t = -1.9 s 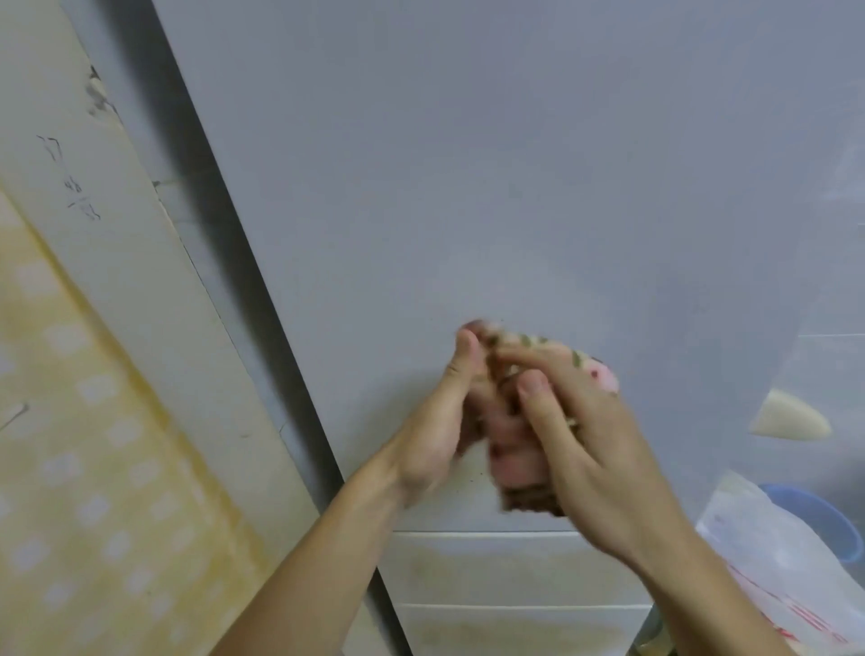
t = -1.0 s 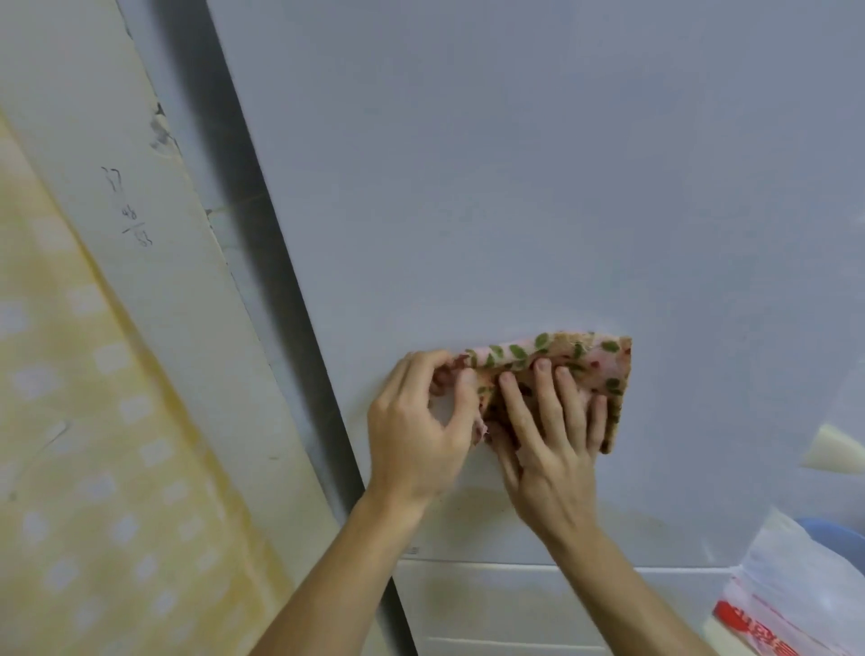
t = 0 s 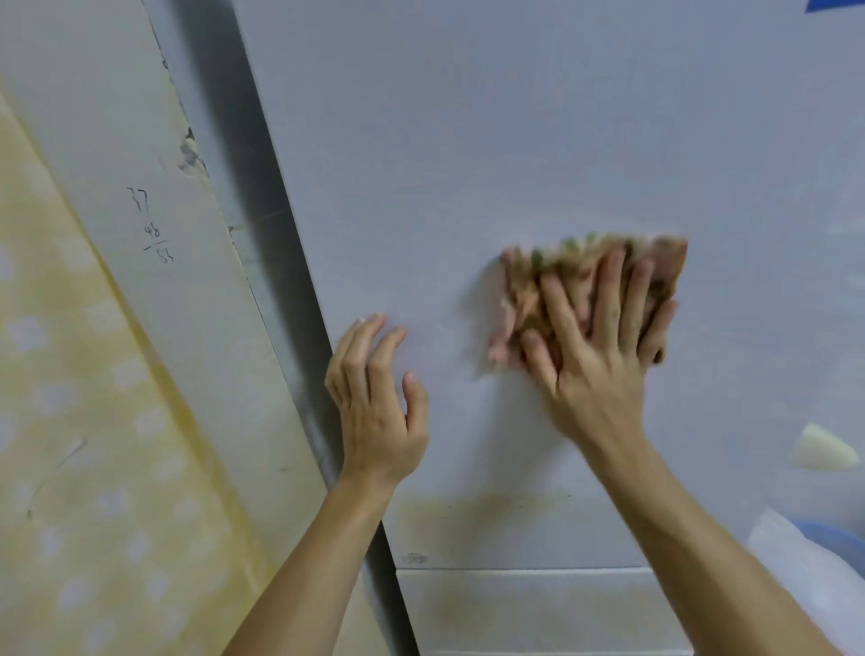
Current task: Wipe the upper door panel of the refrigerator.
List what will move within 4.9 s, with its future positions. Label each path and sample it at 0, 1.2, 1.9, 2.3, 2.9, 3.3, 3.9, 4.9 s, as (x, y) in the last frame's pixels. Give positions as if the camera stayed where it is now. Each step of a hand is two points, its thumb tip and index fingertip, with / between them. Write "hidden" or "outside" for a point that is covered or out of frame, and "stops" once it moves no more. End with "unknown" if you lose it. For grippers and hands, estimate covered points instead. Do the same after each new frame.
pink floral cleaning cloth: (587, 303) (680, 453) (744, 469) (848, 199) (688, 374) (665, 222) (583, 406) (562, 458)
left hand: (407, 367)/(395, 326) (557, 382)/(562, 312) (577, 387)/(585, 311) (581, 387)/(588, 309) (529, 375)/(516, 312) (477, 358)/(449, 297) (479, 399)/(462, 344) (403, 500)/(396, 467)
right hand: (531, 326)/(556, 271) (656, 466)/(650, 433) (710, 484)/(716, 447) (778, 226)/(825, 158) (638, 391)/(650, 345) (609, 240)/(651, 170) (547, 422)/(566, 376) (517, 468)/(540, 428)

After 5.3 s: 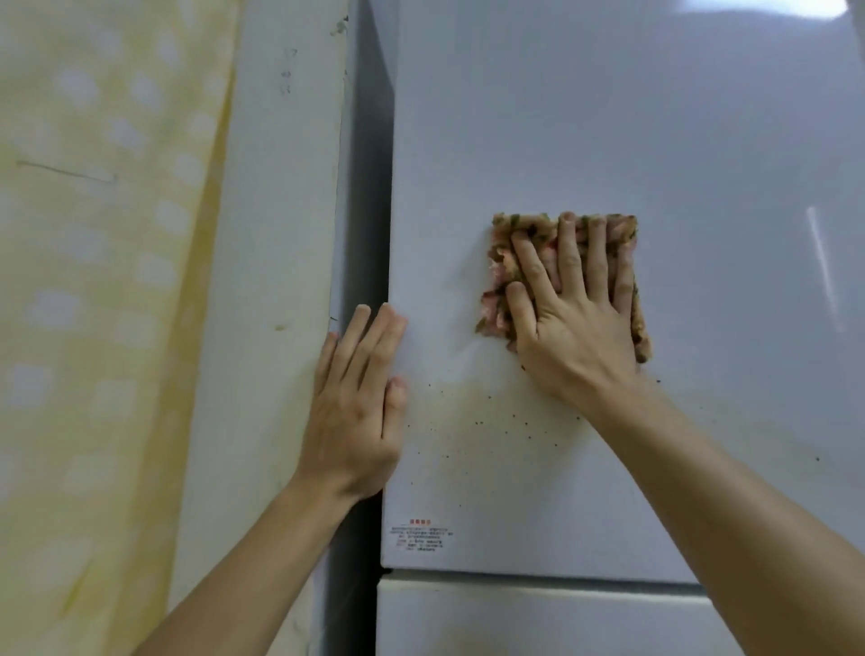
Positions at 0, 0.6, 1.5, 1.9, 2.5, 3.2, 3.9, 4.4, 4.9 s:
pink floral cleaning cloth: (564, 284) (449, 451) (429, 436) (432, 533) (503, 542) (556, 483) (616, 507) (647, 392) (726, 454)
left hand: (391, 374)/(393, 312) (326, 379)/(318, 317) (326, 379)/(316, 319) (325, 380)/(316, 322) (352, 399)/(338, 339) (451, 443)/(440, 379) (461, 443)/(453, 380) (508, 445)/(495, 369) (575, 468)/(553, 384)
right hand: (517, 283)/(525, 227) (410, 473)/(405, 405) (389, 442)/(405, 375) (402, 564)/(382, 506) (474, 571)/(463, 499) (526, 490)/(536, 422) (582, 510)/(597, 440) (612, 405)/(631, 342) (693, 462)/(703, 392)

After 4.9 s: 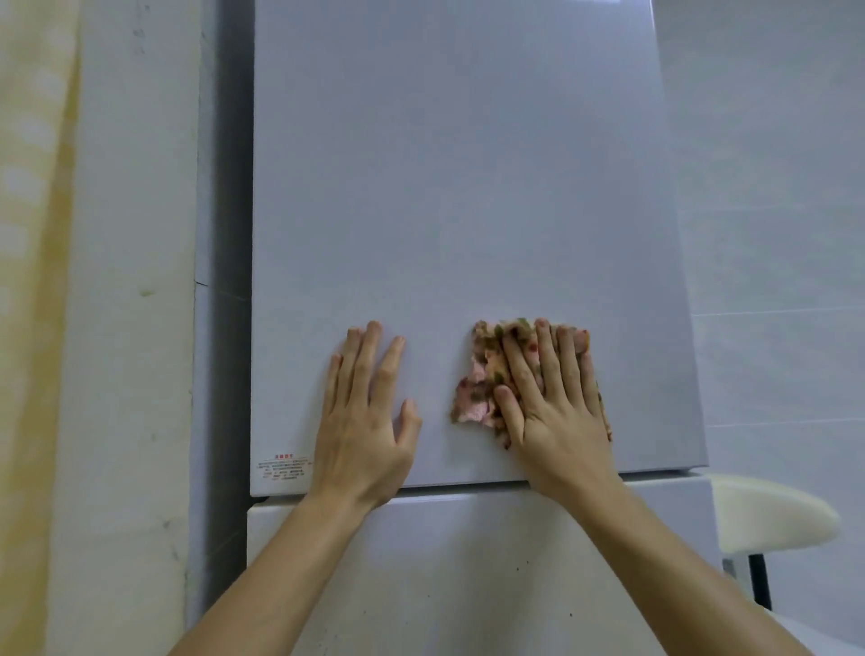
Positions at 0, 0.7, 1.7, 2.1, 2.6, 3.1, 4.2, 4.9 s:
pink floral cleaning cloth: (530, 381) (577, 443) (603, 356) (655, 467) (674, 402) (657, 261) (665, 381) (562, 404)
left hand: (409, 400)/(396, 334) (447, 394)/(431, 336) stops
right hand: (506, 390)/(518, 335) (565, 456)/(571, 400) (573, 358)/(590, 314) (637, 467)/(642, 421) (664, 398)/(698, 353) (643, 251)/(674, 211) (654, 373)/(684, 333) (540, 402)/(537, 360)

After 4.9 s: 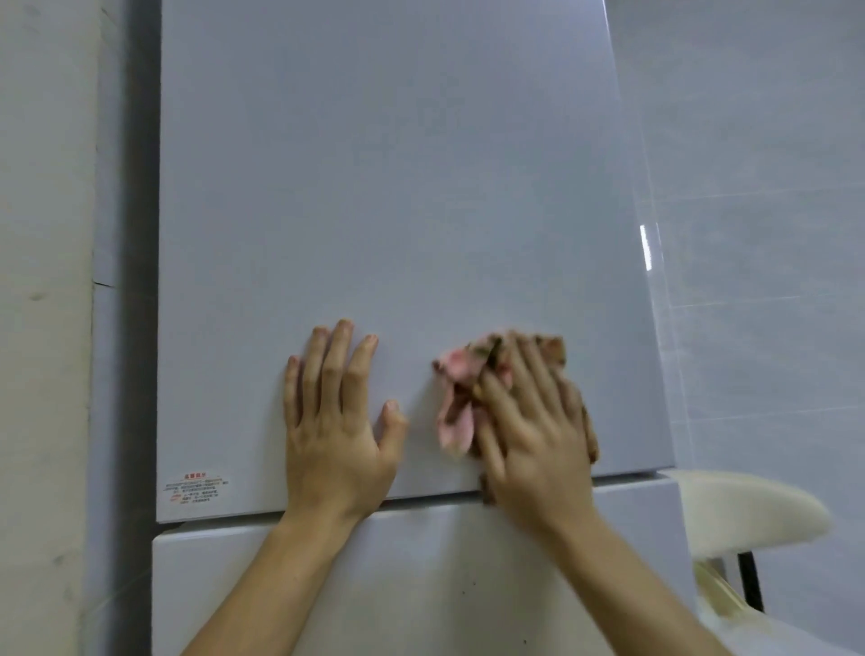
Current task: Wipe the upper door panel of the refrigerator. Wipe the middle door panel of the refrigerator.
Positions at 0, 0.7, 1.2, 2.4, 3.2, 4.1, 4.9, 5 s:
pink floral cleaning cloth: (511, 406) (409, 440) (548, 311) (267, 465) (360, 407) (170, 494) outside outside
left hand: (386, 402)/(363, 336) (312, 369)/(311, 320) (288, 383)/(287, 327) (176, 409)/(178, 354) (193, 415)/(198, 362) (80, 421)/(69, 368) (188, 597)/(229, 558) (191, 597)/(220, 583)
right hand: (486, 404)/(483, 358) (390, 438)/(384, 389) (531, 293)/(564, 253) (227, 483)/(201, 424) (365, 419)/(364, 407) (161, 501)/(165, 492) (268, 566)/(258, 586) (293, 547)/(289, 572)

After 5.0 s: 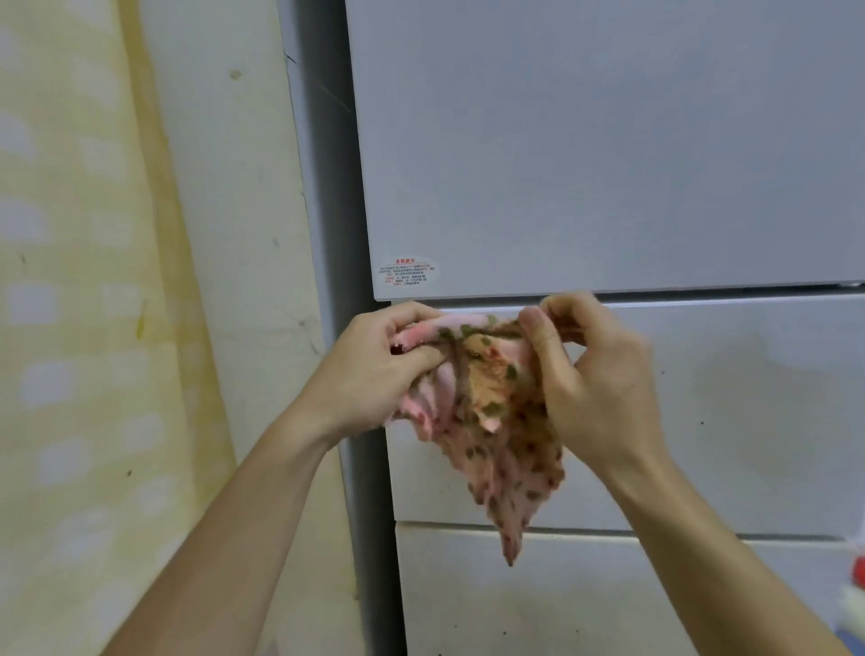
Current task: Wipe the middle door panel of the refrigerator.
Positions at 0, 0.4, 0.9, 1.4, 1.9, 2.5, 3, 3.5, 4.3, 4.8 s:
pink floral cleaning cloth: (481, 413) (526, 450) (500, 409) (527, 386) (553, 415) (528, 386) (565, 460) (516, 474) (510, 420) (473, 444)
left hand: (429, 348)/(455, 339) (429, 319)/(462, 346) (423, 293)/(482, 318) (456, 386)/(473, 338) (419, 314)/(429, 338) (393, 345)/(400, 309) (507, 398)/(510, 364) (512, 368)/(550, 360) (463, 341)/(459, 314) (469, 355)/(463, 378)
right hand: (529, 310)/(528, 329) (601, 250)/(552, 296) (604, 287)/(539, 330) (647, 273)/(606, 288) (647, 287)/(645, 304) (669, 300)/(662, 266) (577, 268)/(574, 305) (605, 251)/(604, 318) (540, 363)/(541, 329) (513, 364)/(470, 379)

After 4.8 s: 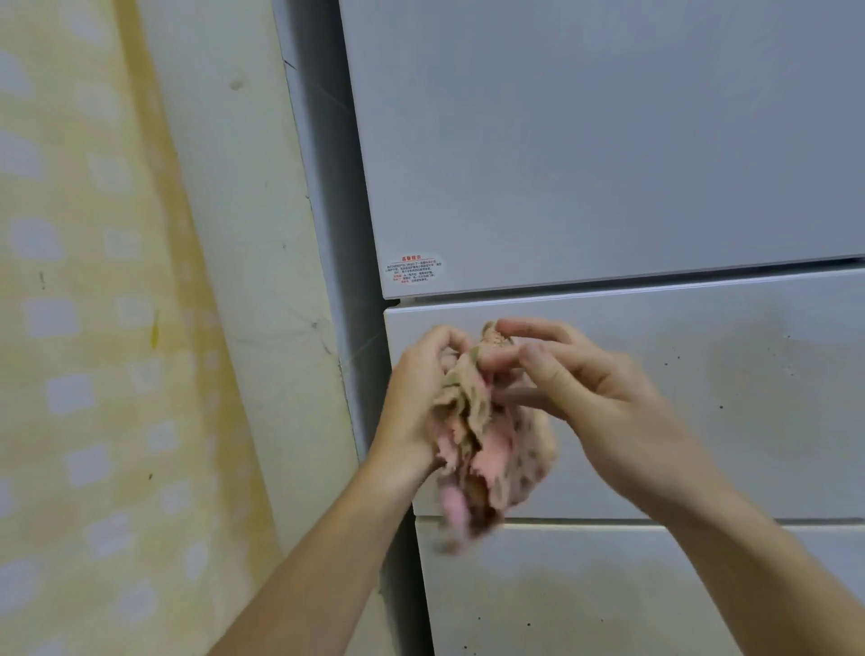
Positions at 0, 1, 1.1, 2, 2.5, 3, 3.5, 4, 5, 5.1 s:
pink floral cleaning cloth: (487, 436) (501, 317) (493, 328) (487, 194) (658, 161) (581, 240) (774, 190) (708, 151) (591, 198) (734, 196)
left hand: (479, 348)/(474, 371) (477, 240)/(480, 227) (471, 257)/(475, 243) (374, 218)/(359, 176) (434, 242)/(407, 186) (438, 236)/(417, 181) (439, 241)/(423, 184) (454, 232)/(425, 180) (451, 224)/(425, 182) (452, 224)/(426, 182)
right hand: (522, 354)/(481, 371) (531, 252)/(521, 265) (506, 306)/(501, 294) (447, 201)/(498, 106) (600, 157)/(685, 66) (538, 242)/(539, 178) (733, 159)/(810, 94) (691, 139)/(717, 63) (605, 199)/(584, 139) (737, 199)/(739, 131)

